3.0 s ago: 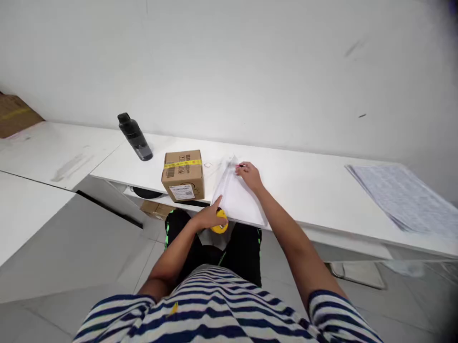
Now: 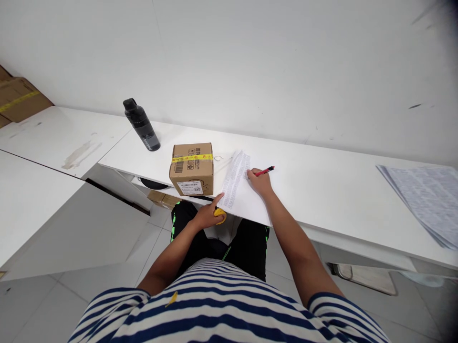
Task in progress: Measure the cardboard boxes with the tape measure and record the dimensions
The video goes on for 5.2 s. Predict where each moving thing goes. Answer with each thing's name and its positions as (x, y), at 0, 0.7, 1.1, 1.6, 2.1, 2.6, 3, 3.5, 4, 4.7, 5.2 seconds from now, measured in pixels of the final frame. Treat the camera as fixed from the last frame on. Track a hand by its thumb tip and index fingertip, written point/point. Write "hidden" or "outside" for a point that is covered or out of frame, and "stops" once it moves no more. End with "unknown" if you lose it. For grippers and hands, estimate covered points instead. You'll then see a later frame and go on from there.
yellow tape measure: (220, 216) (199, 232) (196, 220) (200, 223) (261, 157) (327, 150) (320, 154) (297, 153) (282, 152) (249, 152) (226, 151)
red and black pen: (263, 171) (232, 178) stops
left hand: (223, 217)/(221, 194) (203, 231)/(195, 211) (189, 225)/(182, 192) (190, 221)/(181, 225) (134, 159)/(131, 168) (102, 163)/(98, 172) (109, 164)/(105, 173) (127, 163)/(127, 170) (138, 162)/(139, 165) (160, 158)/(160, 155) unknown
right hand: (248, 172)/(256, 179) (251, 171)/(251, 158) (202, 241)/(201, 200) (210, 225)/(192, 214) (266, 164)/(273, 142) (338, 151)/(353, 136) (332, 153)/(343, 143) (309, 153)/(313, 145) (292, 154)/(296, 142) (258, 154)/(262, 142) (233, 155)/(236, 144)

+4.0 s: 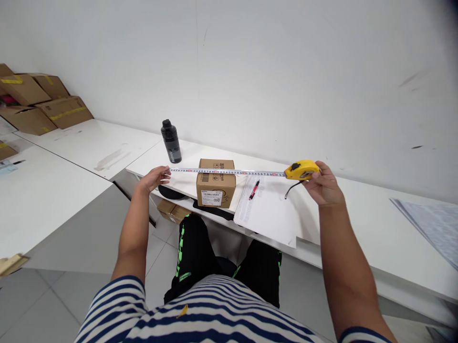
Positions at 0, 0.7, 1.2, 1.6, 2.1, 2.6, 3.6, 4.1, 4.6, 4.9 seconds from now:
yellow tape measure: (302, 171) (271, 168) (249, 166) (247, 166) (249, 168) (213, 197) (240, 187) (255, 190) (236, 166) (211, 165)
left hand: (170, 167)/(168, 171) (190, 166)/(188, 164) unknown
right hand: (310, 174)/(314, 165) (279, 172)/(282, 162) (256, 170)/(258, 161) (253, 172)/(255, 158) (252, 176)/(254, 162) (207, 204)/(209, 192) (238, 198)/(250, 188) (249, 197)/(262, 191) (229, 169)/(240, 158) (208, 169)/(206, 156)

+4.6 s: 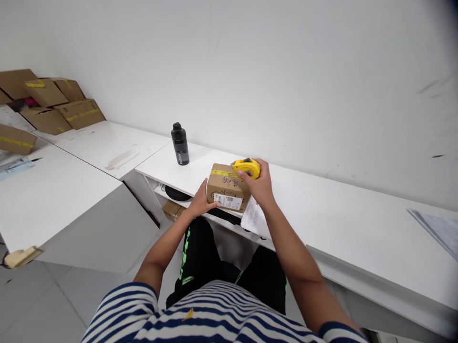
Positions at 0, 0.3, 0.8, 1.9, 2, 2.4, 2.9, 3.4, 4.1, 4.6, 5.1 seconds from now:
yellow tape measure: (247, 168) (220, 167) (220, 171) (267, 181) (268, 182) (268, 181) (258, 180) (259, 221) (263, 213) stops
small cardboard box with yellow tape: (225, 189) (230, 192) (232, 195) (233, 187) (233, 188) (233, 187) (232, 180) stops
red and black pen: (264, 195) (264, 195) (264, 195) (264, 195) (264, 195) (264, 195) (264, 195) (264, 195) (299, 196) (291, 194) (292, 193)
right hand: (239, 171)/(250, 160) (217, 170)/(215, 157) (220, 175)/(216, 164) (267, 187)/(263, 174) (267, 187)/(263, 174) (267, 186)/(263, 174) (254, 186)/(256, 168) (278, 194)/(275, 185) (286, 186)/(278, 190) (271, 190)/(271, 198) (273, 190)/(271, 198)

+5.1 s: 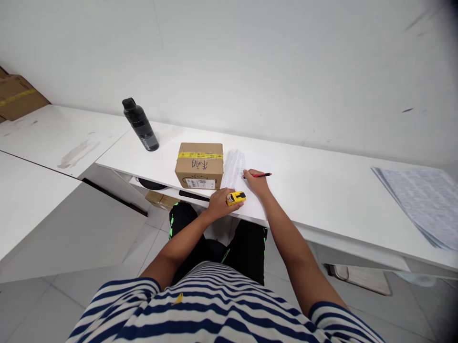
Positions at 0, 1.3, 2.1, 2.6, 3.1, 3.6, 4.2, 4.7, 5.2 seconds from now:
yellow tape measure: (235, 198) (236, 199) (235, 201) (226, 191) (248, 156) (236, 156) (196, 182) (202, 177) (240, 173)
red and black pen: (259, 175) (262, 174) (233, 188) stops
left hand: (242, 204)/(236, 194) (243, 204)/(236, 193) (242, 208)/(235, 197) (213, 194)/(213, 190) (172, 152)/(168, 162) (184, 154)/(180, 163) (208, 139)/(206, 143) (199, 130)/(202, 136) (201, 174)/(193, 147)
right hand: (245, 171)/(244, 179) (247, 171)/(246, 179) (248, 176)/(250, 166) (221, 203)/(228, 184) (248, 164)/(253, 142) (238, 162)/(239, 146) (183, 185)/(192, 173) (192, 184)/(203, 170) (233, 179)/(249, 168)

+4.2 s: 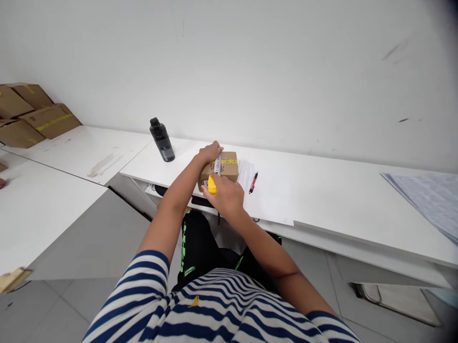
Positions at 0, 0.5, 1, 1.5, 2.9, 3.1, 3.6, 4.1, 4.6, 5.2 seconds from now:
yellow tape measure: (213, 184) (219, 179) (255, 173) (203, 155) (236, 159) (234, 160) (235, 160) (234, 160) (224, 166) (208, 179)
small cardboard box with yellow tape: (220, 169) (220, 169) (212, 168) (208, 176) (210, 174) (208, 171) stops
left hand: (222, 146)/(220, 151) (216, 138)/(218, 143) (218, 175)/(210, 153) (199, 182)/(187, 165) (194, 165)/(193, 158) (194, 160)/(195, 162) (193, 161)/(189, 159) (192, 160)/(192, 160) (192, 142)/(193, 140) (214, 150)/(211, 153)
right hand: (204, 184)/(211, 174) (211, 184)/(221, 172) (249, 177)/(262, 169) (200, 159)/(199, 146) (234, 165)/(230, 154) (233, 166)/(229, 155) (233, 167)/(229, 155) (233, 165)/(228, 154) (219, 170)/(221, 156) (196, 182)/(203, 165)

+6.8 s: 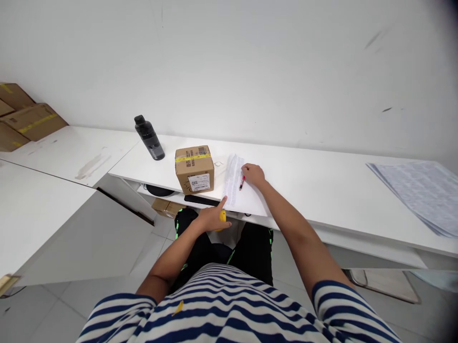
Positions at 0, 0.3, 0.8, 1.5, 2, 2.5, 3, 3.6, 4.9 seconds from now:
yellow tape measure: (223, 217) (225, 218) (225, 219) (225, 220) (225, 220) (226, 220) (226, 220) (213, 215) (218, 153)
red and black pen: (243, 180) (261, 179) (258, 176) (258, 175) (259, 175) (260, 176) (261, 174) (234, 182) (234, 182)
left hand: (233, 225)/(225, 197) (234, 226)/(225, 197) (232, 227)/(224, 197) (233, 227)/(224, 197) (232, 227)/(224, 198) (233, 227)/(225, 198) (233, 228)/(224, 198) (226, 225)/(218, 197) (178, 163)/(175, 174)
right hand: (242, 166)/(242, 167) (248, 167)/(247, 174) (243, 173)/(246, 180) (243, 175)/(248, 181) (244, 175)/(250, 181) (245, 174)/(250, 181) (245, 174)/(251, 181) (234, 195)/(237, 173) (223, 142)/(224, 151)

